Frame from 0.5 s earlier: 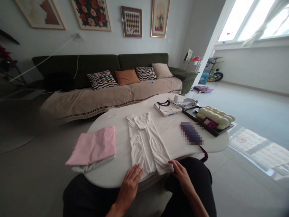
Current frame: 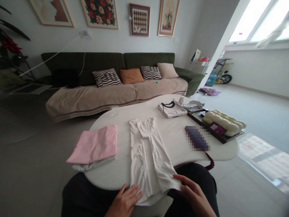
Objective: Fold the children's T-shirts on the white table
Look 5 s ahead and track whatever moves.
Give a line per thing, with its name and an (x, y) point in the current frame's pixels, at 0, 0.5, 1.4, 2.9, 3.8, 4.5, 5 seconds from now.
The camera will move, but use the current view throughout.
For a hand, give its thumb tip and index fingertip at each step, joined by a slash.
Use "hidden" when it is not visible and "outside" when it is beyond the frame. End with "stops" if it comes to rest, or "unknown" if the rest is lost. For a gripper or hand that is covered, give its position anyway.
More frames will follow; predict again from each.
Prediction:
white T-shirt with rainbow and pink print: (149, 158) (146, 157) (146, 142) (146, 161) (147, 146) (148, 144) (152, 147)
left hand: (130, 203)/(145, 194) (131, 193)/(136, 196) (134, 124)/(135, 122) (129, 143)/(130, 140) (137, 164)/(141, 152) (135, 147)/(136, 141) (158, 162)/(159, 154)
right hand: (181, 185)/(174, 177) (172, 173)/(167, 169) (154, 123)/(153, 122) (153, 141)/(154, 135) (164, 163)/(160, 156) (150, 165)/(147, 159) (157, 138)/(155, 135)

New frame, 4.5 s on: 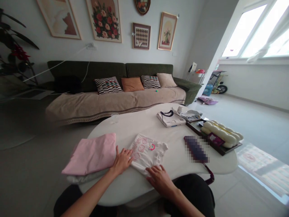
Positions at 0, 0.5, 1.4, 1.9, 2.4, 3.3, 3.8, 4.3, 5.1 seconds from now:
white T-shirt with rainbow and pink print: (147, 154) (151, 157) (151, 157) (153, 154) (171, 124) (172, 118) stops
pink T-shirt with colorful print: (92, 154) (92, 154) (92, 154) (92, 154) (92, 154) (93, 156) (100, 155) (105, 155) (119, 155)
left hand: (134, 157)/(135, 151) (157, 175)/(158, 166) (137, 157)/(135, 153) (144, 151)/(146, 147) (163, 123)/(162, 117) (111, 154)/(112, 155) (66, 165)/(68, 162) (85, 145)/(80, 143) (111, 169)/(111, 175)
right hand: (148, 177)/(146, 171) (156, 148)/(155, 144) (167, 161)/(167, 156) (166, 152)/(165, 151) (181, 117)/(178, 113) unknown

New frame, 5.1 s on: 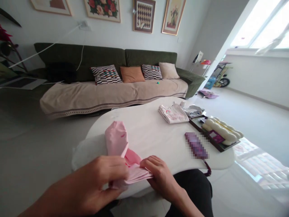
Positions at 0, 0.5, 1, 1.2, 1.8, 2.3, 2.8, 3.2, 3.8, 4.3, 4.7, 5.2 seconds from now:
pink T-shirt with colorful print: (123, 154) (153, 201) (151, 161) (148, 109) (148, 141) (149, 147) stops
right hand: (143, 173)/(140, 173) (228, 211)/(218, 201) unknown

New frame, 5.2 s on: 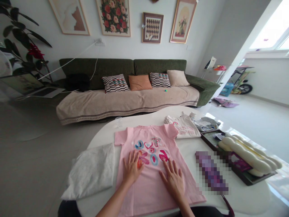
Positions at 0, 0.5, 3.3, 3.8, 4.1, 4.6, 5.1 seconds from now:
pink T-shirt with colorful print: (153, 166) (153, 166) (156, 169) stops
left hand: (142, 165)/(139, 153) (142, 166)/(139, 153) (143, 128)/(142, 129) (133, 135)/(134, 132) (133, 138)/(133, 133) (143, 142)/(141, 135) (173, 144)/(172, 141)

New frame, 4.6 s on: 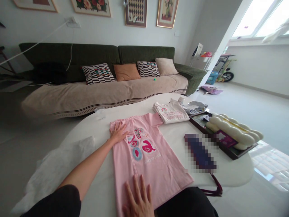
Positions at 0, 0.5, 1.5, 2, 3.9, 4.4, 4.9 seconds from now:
pink T-shirt with colorful print: (145, 158) (146, 160) (137, 165) (136, 163) (134, 157) (131, 157) (129, 180)
left hand: (127, 132)/(126, 125) (161, 130)/(159, 127) (125, 128)/(121, 120) (129, 131)/(127, 122) (136, 126)/(132, 119) outside/(132, 185) outside
right hand: (125, 205)/(124, 186) (184, 170)/(185, 162) (171, 196)/(156, 180) (169, 198)/(157, 182) (160, 195)/(149, 182) (163, 201)/(149, 181) outside

